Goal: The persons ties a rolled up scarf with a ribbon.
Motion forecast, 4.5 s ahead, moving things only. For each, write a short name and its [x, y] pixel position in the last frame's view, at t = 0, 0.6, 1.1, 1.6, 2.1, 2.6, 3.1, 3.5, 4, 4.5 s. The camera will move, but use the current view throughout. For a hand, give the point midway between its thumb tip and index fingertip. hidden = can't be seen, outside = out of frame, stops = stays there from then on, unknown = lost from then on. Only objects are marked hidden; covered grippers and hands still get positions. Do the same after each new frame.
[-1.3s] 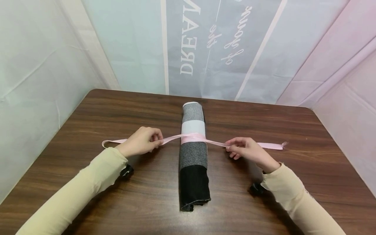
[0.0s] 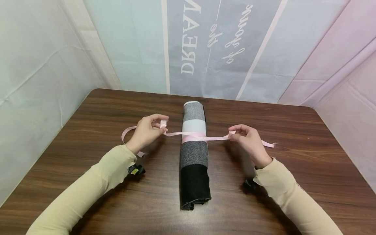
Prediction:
left hand: [168, 124] [172, 118] [179, 115] [191, 118] [200, 113] [205, 114] [201, 119] [194, 120] [195, 122] [202, 125]
right hand: [233, 134] [227, 124] [223, 120] [214, 119] [201, 120] [200, 121] [204, 121] stops

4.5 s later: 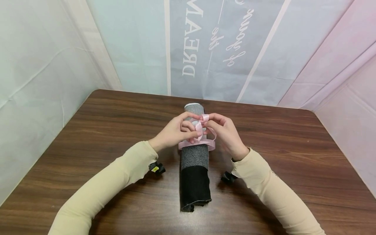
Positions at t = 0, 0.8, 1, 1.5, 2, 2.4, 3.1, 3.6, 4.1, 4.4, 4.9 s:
left hand: [203, 127] [201, 133] [202, 135] [198, 124] [189, 125] [176, 124] [162, 126] [154, 128] [147, 130] [145, 131] [138, 135]
right hand: [206, 122] [203, 126] [204, 126] [210, 123] [209, 125] [213, 124] [224, 128] [237, 129] [251, 134] [259, 136] [270, 141]

